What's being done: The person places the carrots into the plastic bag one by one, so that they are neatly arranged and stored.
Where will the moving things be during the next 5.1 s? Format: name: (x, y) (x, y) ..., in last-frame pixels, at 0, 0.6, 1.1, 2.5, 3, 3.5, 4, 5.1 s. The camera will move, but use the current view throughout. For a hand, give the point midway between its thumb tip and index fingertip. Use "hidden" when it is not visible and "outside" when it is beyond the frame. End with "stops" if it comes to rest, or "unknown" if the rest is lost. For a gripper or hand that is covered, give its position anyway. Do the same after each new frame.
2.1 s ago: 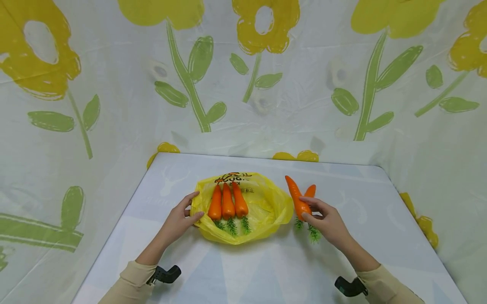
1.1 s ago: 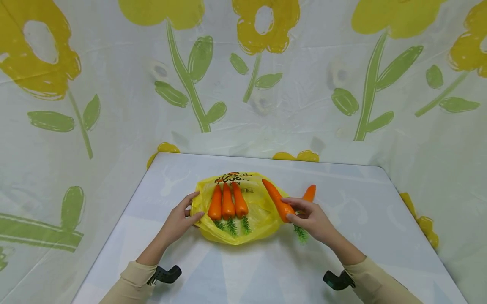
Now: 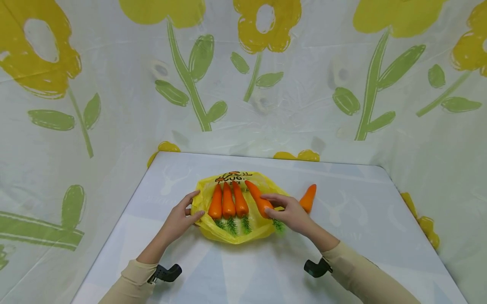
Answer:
orange carrot with green leaves: (260, 201) (253, 199) (251, 197) (247, 200) stops
right hand: (260, 205) (252, 201) (248, 198) (243, 205) (243, 206) (244, 206) (245, 205) (262, 201)

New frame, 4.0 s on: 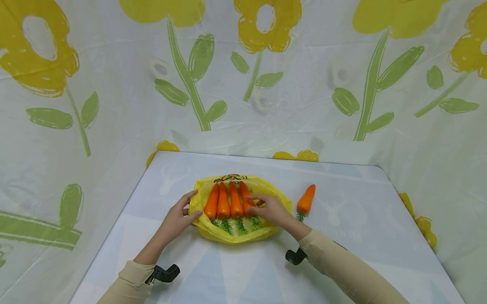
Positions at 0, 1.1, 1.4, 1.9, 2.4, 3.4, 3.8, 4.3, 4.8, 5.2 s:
orange carrot with green leaves: (307, 200) (307, 200) (307, 200) (307, 200) (307, 200) (307, 200) (307, 200) (306, 200) (310, 202) (319, 202)
right hand: (245, 205) (261, 201) (268, 199) (276, 199) (286, 198) (305, 199) (307, 200) (301, 201) (306, 206) (314, 207)

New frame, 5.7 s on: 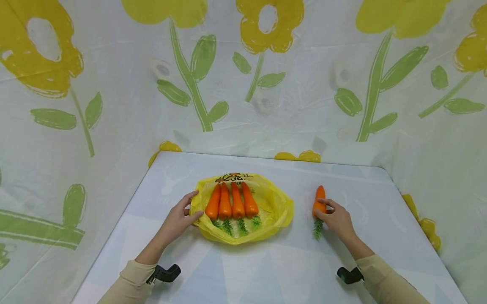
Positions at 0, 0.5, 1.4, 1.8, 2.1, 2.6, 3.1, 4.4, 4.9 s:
orange carrot with green leaves: (320, 203) (319, 203) (318, 201) (316, 201) (315, 200) (312, 198) (308, 198) (289, 198) (278, 201)
right hand: (316, 206) (316, 207) (316, 205) (315, 204) (315, 203) (311, 203) (307, 203) (293, 204) (283, 205)

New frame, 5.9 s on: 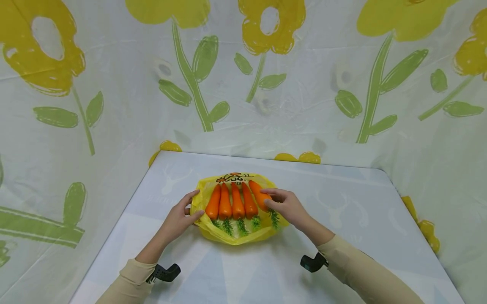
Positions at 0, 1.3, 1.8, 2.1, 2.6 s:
right hand: (260, 197) (252, 199) (256, 203) (256, 207) (256, 208)

